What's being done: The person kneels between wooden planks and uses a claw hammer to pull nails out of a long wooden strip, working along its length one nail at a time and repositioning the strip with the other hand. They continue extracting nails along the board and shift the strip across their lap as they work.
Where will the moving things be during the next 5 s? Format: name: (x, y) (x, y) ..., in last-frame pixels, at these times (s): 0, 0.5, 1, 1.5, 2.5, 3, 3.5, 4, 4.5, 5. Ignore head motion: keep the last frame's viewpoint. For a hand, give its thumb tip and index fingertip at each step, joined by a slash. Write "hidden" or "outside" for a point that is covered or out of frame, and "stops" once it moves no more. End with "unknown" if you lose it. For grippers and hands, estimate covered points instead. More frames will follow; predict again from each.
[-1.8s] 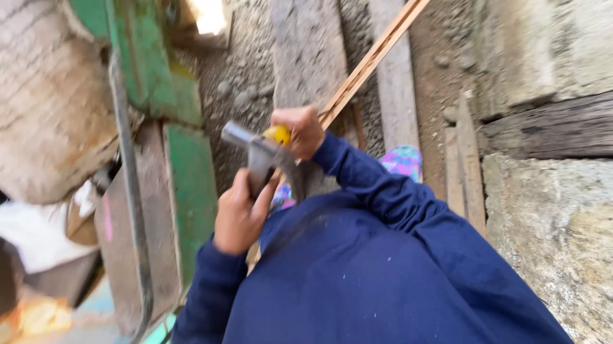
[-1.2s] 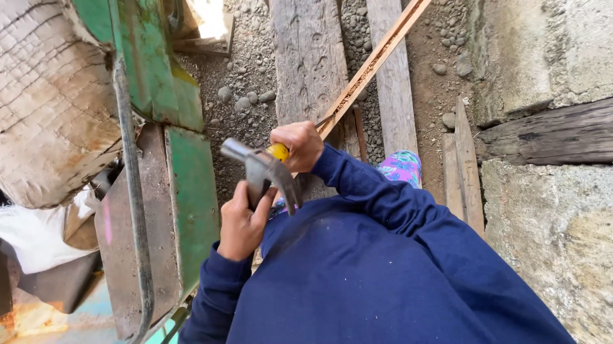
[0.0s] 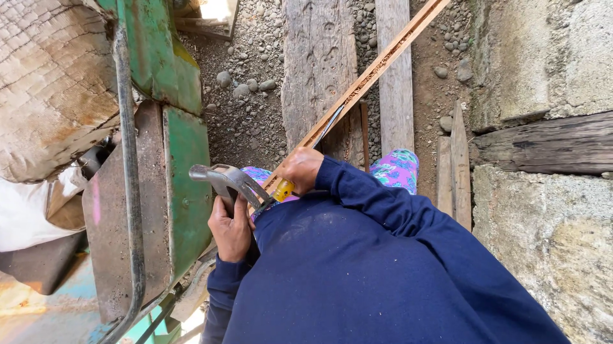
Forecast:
claw hammer: (227, 186) (228, 189) (227, 189) (231, 189) (262, 169) (217, 210) (169, 269) (236, 193) (256, 174) (193, 202)
yellow-handled chisel: (293, 176) (289, 170) (289, 170) (289, 170) (291, 150) (296, 143) (297, 142) (296, 142) (284, 150) (288, 175)
left hand: (242, 194)/(242, 199) (246, 197)/(244, 204) (246, 198)/(243, 196) (249, 198)/(246, 200) (273, 195)/(259, 194) (256, 219)/(253, 217) (234, 237)/(211, 221) (247, 203)/(245, 198) (268, 190)/(259, 196) (187, 183)/(194, 182)
right hand: (290, 187)/(287, 178) (286, 177)/(287, 166) (283, 176)/(286, 164) (282, 177)/(284, 165) (274, 154)/(287, 145) (285, 147)/(295, 138) (286, 147)/(295, 137) (288, 149)/(296, 138) (269, 167)/(280, 148) (283, 179)/(283, 174)

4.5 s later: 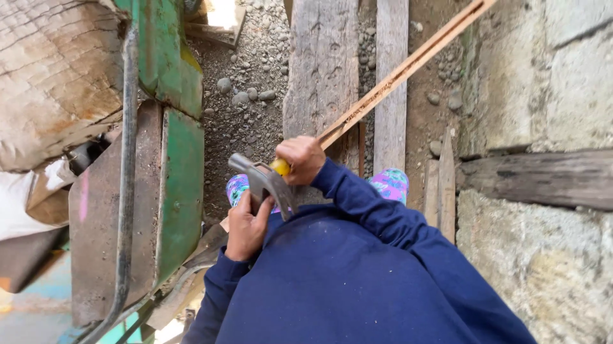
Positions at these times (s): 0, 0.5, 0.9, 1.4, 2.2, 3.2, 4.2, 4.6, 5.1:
claw hammer: (260, 182) (195, 204) (245, 189) (247, 189) (250, 189) (293, 165) (220, 230) (259, 176) (236, 180)
yellow-handled chisel: (288, 161) (288, 186) (301, 171) (306, 177) (306, 171) (316, 144) (307, 151) (300, 158) (294, 177)
left hand: (270, 198)/(261, 204) (192, 184)/(199, 184) (261, 192)/(269, 189) (273, 199)/(271, 206) (274, 199)/(272, 206) (301, 189)/(286, 187) (268, 202)/(258, 217) (276, 191)/(267, 200) (254, 194)/(252, 196)
right hand: (272, 176)/(285, 159) (283, 190)/(284, 185) (288, 178)/(296, 167) (290, 175)/(300, 170) (295, 171)/(302, 164) (292, 159)/(308, 146) (295, 153)/(305, 145) (286, 166)/(297, 150) (286, 183)/(289, 175)

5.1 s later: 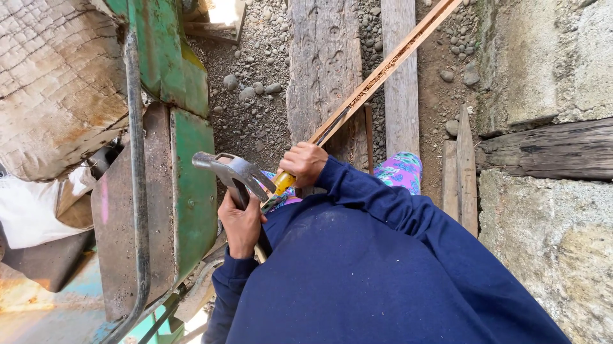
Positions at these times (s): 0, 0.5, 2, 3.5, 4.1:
claw hammer: (235, 179) (237, 179) (170, 257) (228, 182) (231, 181)
yellow-handled chisel: (295, 169) (297, 159) (301, 139) (291, 164) (290, 163)
left hand: (255, 191)/(252, 193) (257, 192)/(254, 194) (235, 203)/(226, 206) (247, 195)/(246, 196) (250, 195)/(248, 195)
right hand: (287, 176)/(289, 168) (280, 155)/(293, 153) (282, 141)/(297, 134) (281, 166)/(287, 161) (278, 162)/(288, 157)

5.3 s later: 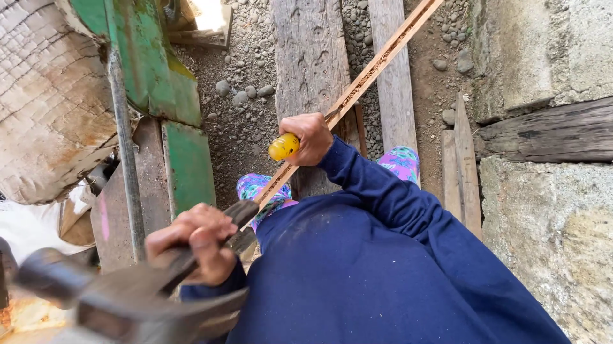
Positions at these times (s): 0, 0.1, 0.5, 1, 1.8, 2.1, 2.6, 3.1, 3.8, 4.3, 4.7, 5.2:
claw hammer: (144, 291) (216, 201) (207, 223) (221, 177) (213, 176) (206, 181) (211, 174) (222, 168) (241, 168) (236, 173) (242, 176) (245, 181)
yellow-handled chisel: (291, 142) (290, 142) (292, 148) (286, 134) (289, 166) (289, 165) (293, 167) (302, 132) (295, 136) (313, 119) (352, 76) (372, 69)
long grooved wooden strip: (351, 96) (351, 96) (351, 96) (351, 96) (351, 96) (351, 96) (351, 96) (348, 91) (352, 82) (356, 72) (349, 83) (348, 82)
left hand: (208, 229)/(191, 225) (246, 192)/(241, 197) (250, 197)/(243, 209) (243, 186)/(238, 192) (236, 186)/(233, 190) (227, 188)/(225, 193) (234, 183)/(231, 192) (240, 181)/(231, 190) (265, 179)/(251, 186) (261, 182)/(246, 185) (263, 185)/(251, 189) (263, 188)/(252, 196)
right hand: (277, 147)/(290, 138) (279, 147)/(289, 137) (285, 151)/(291, 142) (281, 146)/(284, 134) (288, 170)/(286, 163) (293, 169)/(288, 161) (286, 166)/(289, 162) (281, 136)/(293, 132) (275, 133)/(288, 132) (289, 119)/(300, 119) (328, 73)/(335, 70) (348, 63)/(354, 60)

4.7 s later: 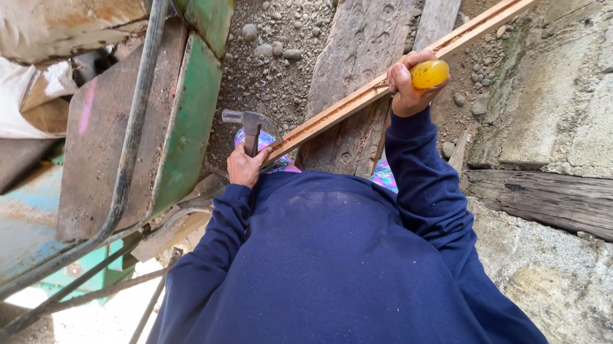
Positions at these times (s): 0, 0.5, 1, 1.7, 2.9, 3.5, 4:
claw hammer: (252, 132) (253, 138) (252, 140) (252, 142) (350, 107) (335, 115) (348, 121)
yellow-handled chisel: (421, 77) (445, 79) (434, 77) (425, 78) (367, 98) (358, 97) (359, 96)
long grooved wooden strip: (383, 85) (385, 83) (383, 86) (381, 87) (454, 89) stops
left hand: (270, 149)/(255, 149) (268, 152)/(252, 156) (268, 153)/(254, 157) (266, 153)/(253, 157) (348, 150)/(332, 134) (340, 154)/(322, 138) (345, 158)/(325, 149)
right hand: (400, 64)/(408, 64) (426, 63)/(432, 63) (413, 62)/(418, 65) (401, 64)/(409, 66) (340, 104)/(353, 94) (338, 92)/(348, 95) (334, 101)/(347, 97)

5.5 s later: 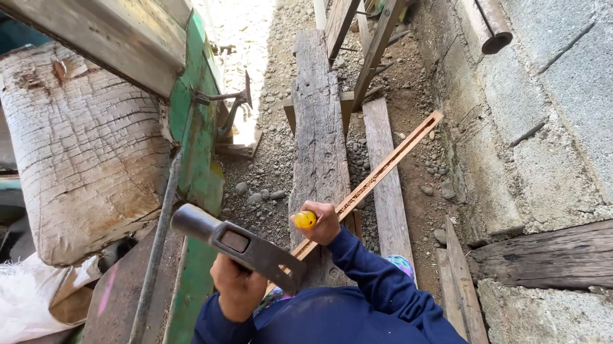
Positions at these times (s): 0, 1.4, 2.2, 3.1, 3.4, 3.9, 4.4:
claw hammer: (241, 250) (233, 252) (254, 258) (281, 247) (258, 254) (243, 254) (238, 255)
yellow-handled chisel: (308, 219) (305, 231) (310, 224) (307, 226) (303, 227) (293, 244) (298, 248)
left hand: (269, 251)/(256, 244) (249, 260)/(246, 260) (265, 263)/(260, 260) (289, 263)/(279, 260) (269, 264)/(267, 270) (255, 263)/(254, 269) (247, 262)/(249, 267)
right hand: (291, 219)/(304, 217) (290, 231)/(305, 226) (295, 224)/(308, 220) (293, 230)/(304, 222) (290, 228)/(301, 222) (280, 247)/(292, 240) (294, 256)/(295, 245)

